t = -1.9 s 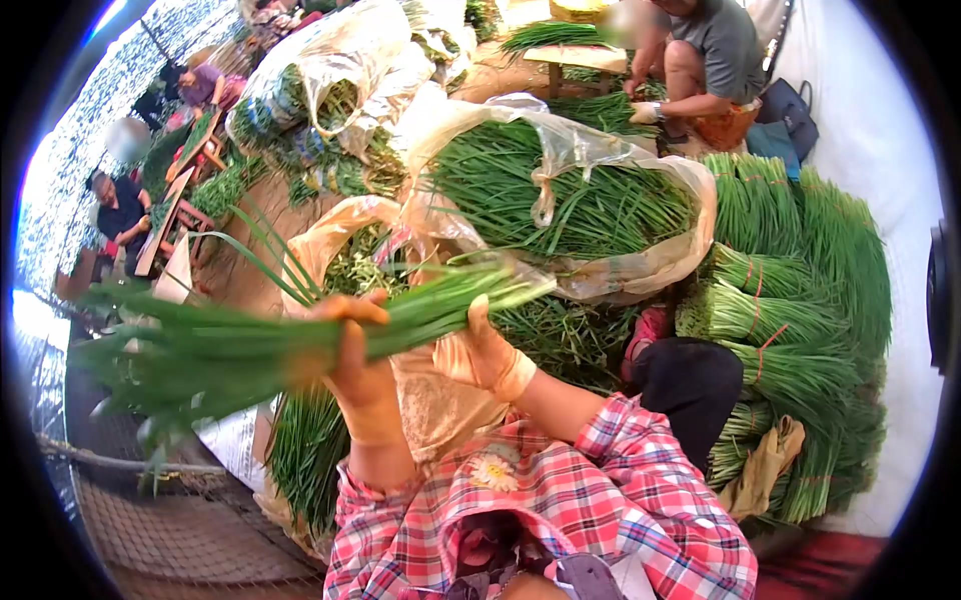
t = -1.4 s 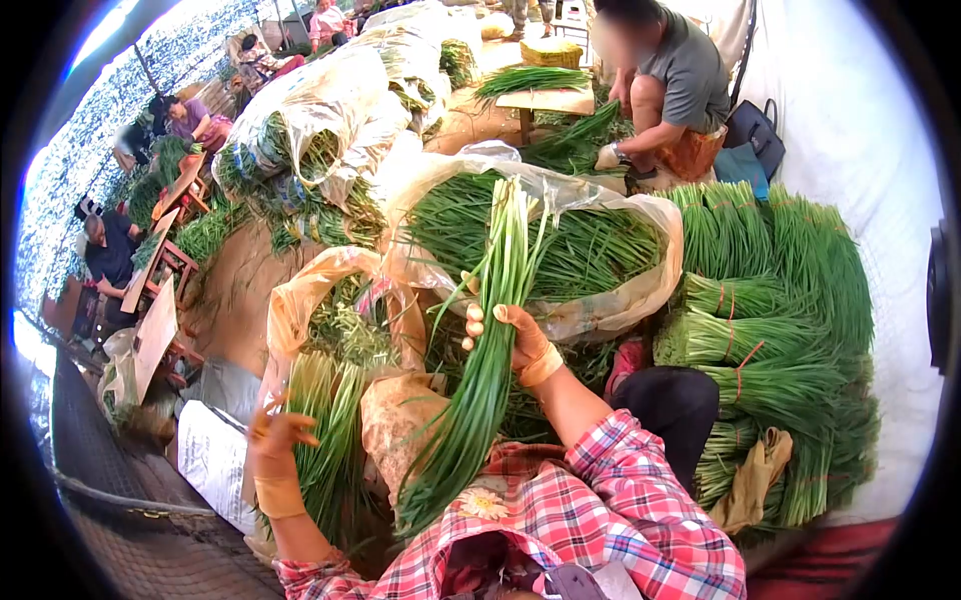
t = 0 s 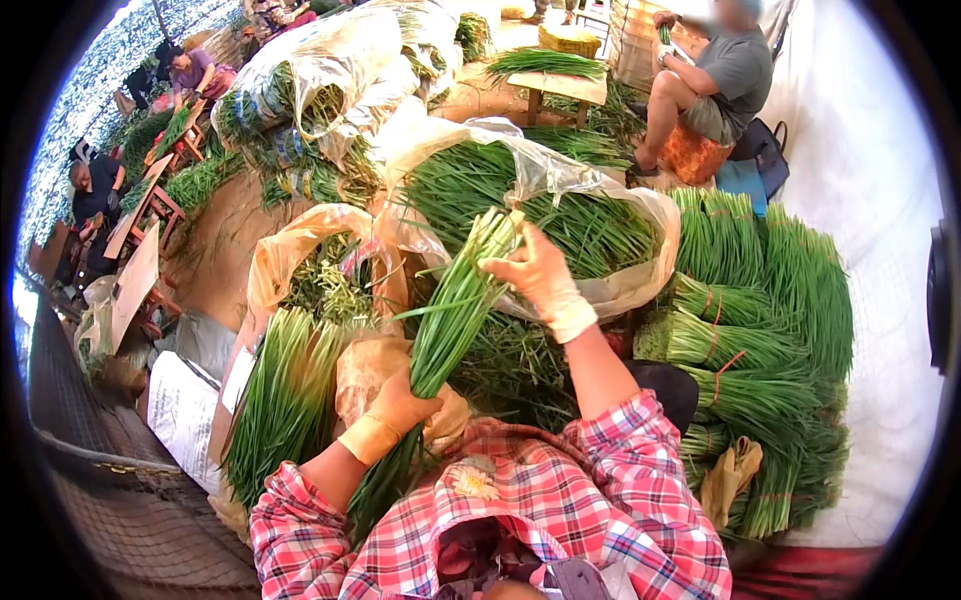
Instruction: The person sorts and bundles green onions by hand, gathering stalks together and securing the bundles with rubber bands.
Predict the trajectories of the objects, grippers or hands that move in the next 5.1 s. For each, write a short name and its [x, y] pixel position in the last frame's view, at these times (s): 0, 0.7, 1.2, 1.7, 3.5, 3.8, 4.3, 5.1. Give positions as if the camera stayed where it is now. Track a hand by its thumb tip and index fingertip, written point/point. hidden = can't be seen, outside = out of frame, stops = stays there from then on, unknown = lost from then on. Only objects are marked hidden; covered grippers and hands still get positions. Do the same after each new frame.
bunch of green onions: [435, 352] [399, 367] [413, 376] [422, 378] [351, 411] [356, 401] [379, 394] [390, 399]
left hand: [438, 400]/[427, 371] [415, 397]/[404, 367] [424, 429]/[426, 399] [431, 423]/[434, 397] [361, 453]/[355, 421] [363, 454]/[368, 440] [397, 448]/[396, 422] [401, 454]/[398, 419]
right hand: [484, 259]/[513, 223] [521, 306]/[531, 271] [524, 255]/[508, 270] [531, 275]/[536, 295] [570, 313]/[574, 308] [492, 333]/[487, 326] [441, 356]/[445, 355] [542, 243]/[527, 246]

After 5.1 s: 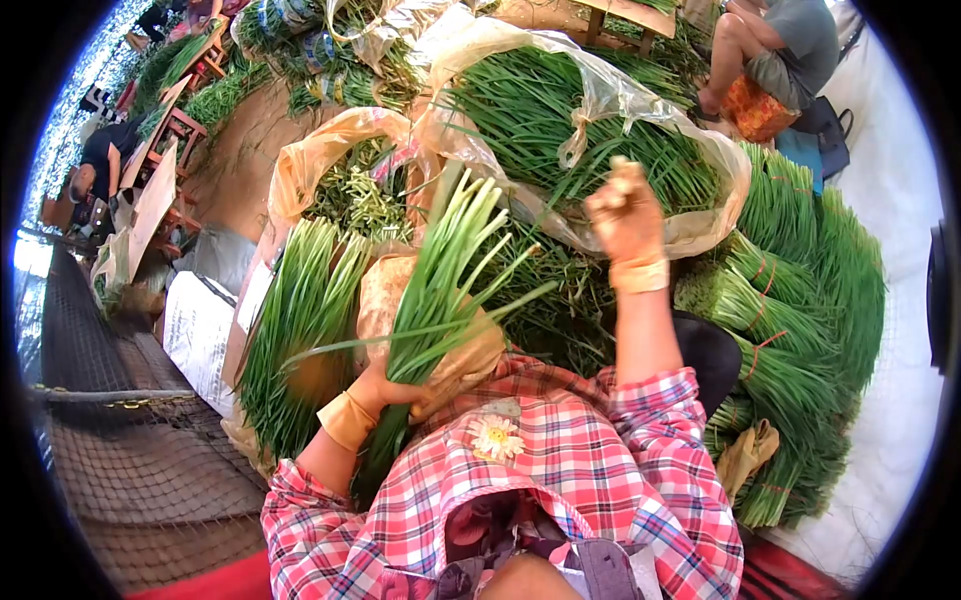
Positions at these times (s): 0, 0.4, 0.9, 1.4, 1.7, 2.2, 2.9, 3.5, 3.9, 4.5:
bunch of green onions: [420, 327] [418, 328] [420, 327] [405, 317] [454, 328] [472, 340] [251, 244] [294, 325] [300, 320] [300, 320]
left hand: [428, 394]/[428, 353] [431, 394]/[433, 370] [424, 394]/[437, 377] [419, 385]/[423, 363] [468, 377]/[433, 314] [425, 403]/[421, 341] [250, 338]/[215, 296] [286, 361]/[235, 327] [328, 345]/[290, 301] [320, 336]/[281, 290]
right hand: [622, 170]/[603, 171] [522, 274]/[503, 268] [506, 288]/[507, 295] [549, 313]/[542, 274] [561, 256]/[504, 229] [526, 243]/[503, 213] [156, 119]/[162, 104] [303, 247]/[304, 245] [342, 250]/[351, 249] [329, 307]/[326, 300]

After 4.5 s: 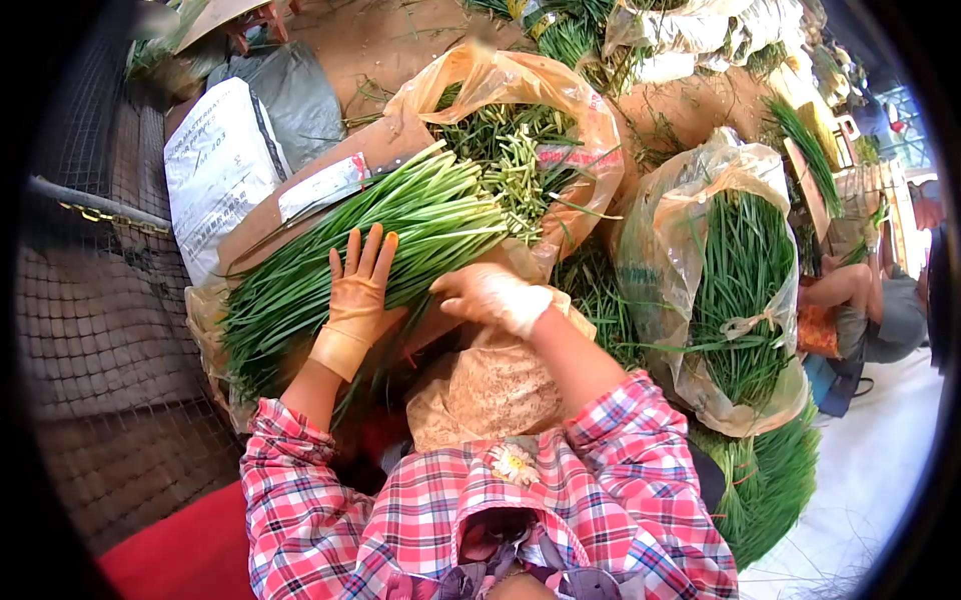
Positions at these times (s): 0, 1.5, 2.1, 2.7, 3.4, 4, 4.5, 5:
bunch of green onions: hidden [744, 334] [761, 351] [803, 370] [784, 365] [791, 362] [755, 355] [758, 345]
left hand: [401, 315]/[389, 233] [670, 398]/[708, 366] [667, 426]/[701, 397] [669, 430]/[701, 402] [726, 411]/[731, 390] [780, 397]/[771, 390] [729, 386]/[730, 377] [744, 404]/[744, 384]
right hand: [448, 306]/[441, 286] [749, 388]/[784, 363] [756, 405]/[776, 384] [791, 414]/[813, 391] [783, 424]/[809, 404] [796, 415]/[799, 385] [774, 421]/[788, 395] [744, 404]/[780, 376]

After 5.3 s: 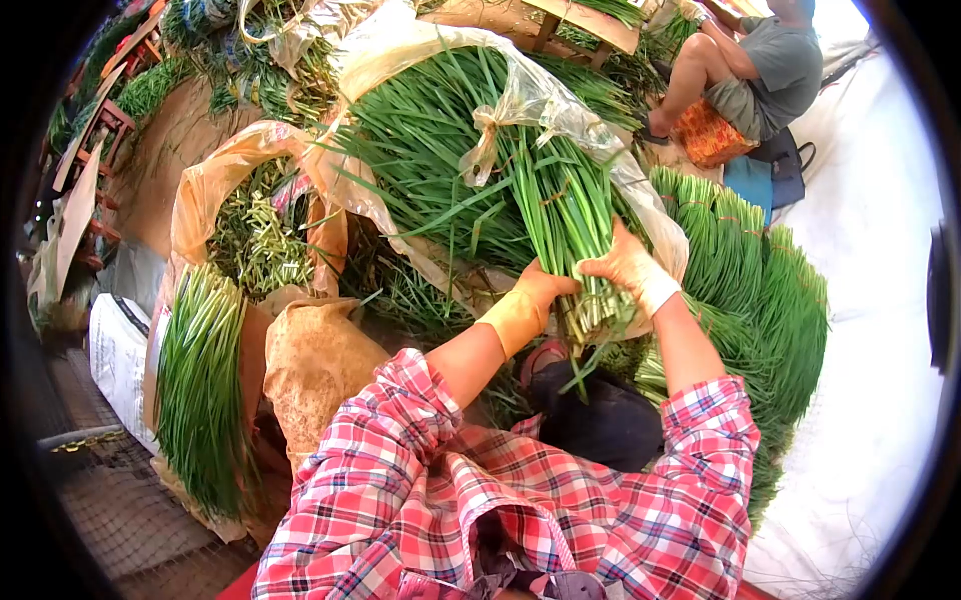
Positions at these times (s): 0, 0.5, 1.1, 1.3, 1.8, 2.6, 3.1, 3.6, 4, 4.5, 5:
bunch of green onions: [563, 207] [576, 189] [786, 86] [796, 114] [476, 242] [221, 248] [238, 307] [178, 287] [245, 295] [233, 303] [187, 216]
left hand: [579, 284]/[576, 255] [602, 258]/[601, 246] [596, 259]/[586, 266] [578, 288]/[561, 264] [390, 389]/[459, 352] [208, 249]/[215, 224] [193, 307]/[209, 266] [59, 300]/[65, 307] [90, 258]/[95, 267] [139, 229]/[151, 236] [96, 212]/[101, 211]
right hand: [582, 265]/[607, 203] [604, 256]/[610, 199] [836, 258]/[823, 187] [766, 279]/[767, 216] [521, 383]/[493, 360] [384, 432]/[411, 298] [387, 358]/[379, 325] [481, 348]/[488, 322] [562, 330]/[436, 235] [441, 402]/[390, 359] [461, 383]/[470, 358]

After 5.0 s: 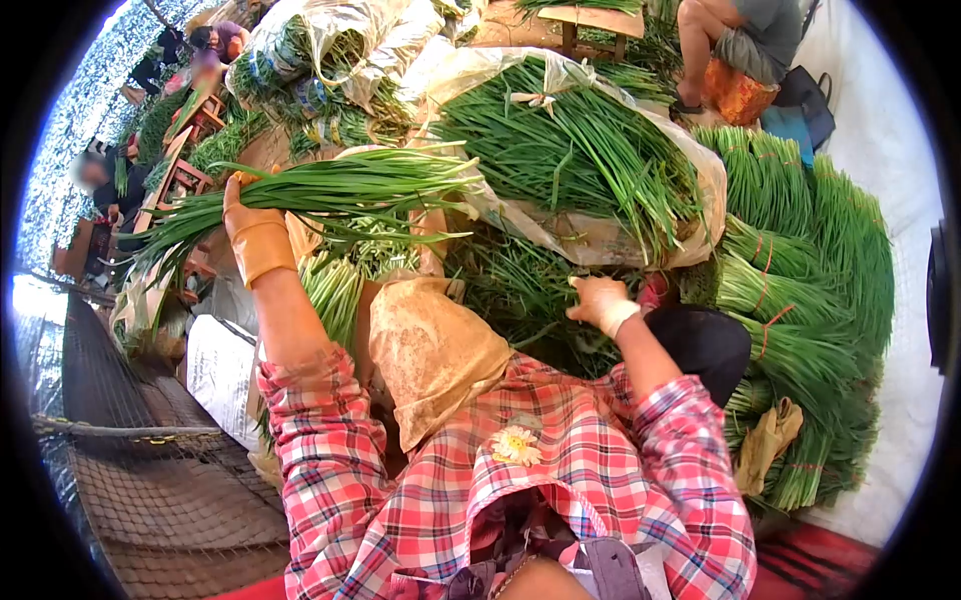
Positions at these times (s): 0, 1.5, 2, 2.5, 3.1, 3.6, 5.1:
bunch of green onions: [315, 190] [442, 306] [423, 320] [421, 336] [396, 348] [424, 339] [429, 337]
left hand: [240, 175]/[244, 175] [460, 364]/[453, 334] [430, 383]/[420, 345] [422, 391]/[409, 358] [405, 405]/[394, 369] [426, 386]/[405, 350] [419, 381]/[403, 337]
right hand: [559, 299]/[564, 283] [519, 194]/[496, 192] [526, 191]/[515, 194] [479, 268]/[467, 225] [579, 248]/[578, 239] [482, 237]/[485, 246] [495, 285]/[494, 267]

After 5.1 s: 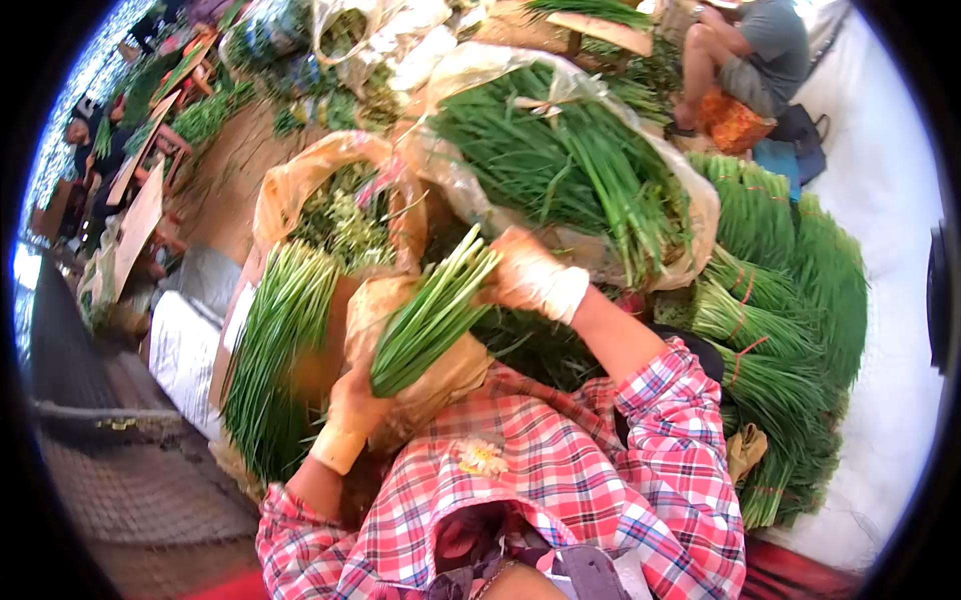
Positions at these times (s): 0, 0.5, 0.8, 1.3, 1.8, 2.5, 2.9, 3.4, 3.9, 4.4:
bunch of green onions: [408, 345] [386, 328] [355, 329] [367, 329] [388, 322] [336, 326] [336, 327] [325, 334] [410, 340] [409, 355]
left hand: [395, 390]/[381, 343] [352, 359]/[355, 309] [360, 383]/[350, 345] [374, 392]/[386, 371] [396, 403]/[407, 368] [347, 394]/[361, 341] [347, 402]/[355, 369] [341, 397]/[343, 363] [414, 406]/[400, 350] [414, 417]/[426, 372]
right hand: [482, 298]/[482, 279] [485, 283]/[475, 275] [584, 299]/[584, 296] [467, 338]/[460, 347] [457, 317]/[444, 260] [516, 313]/[516, 270] [452, 298]/[451, 297] [511, 298]/[503, 278] [490, 224]/[460, 223] [501, 235]/[466, 239]

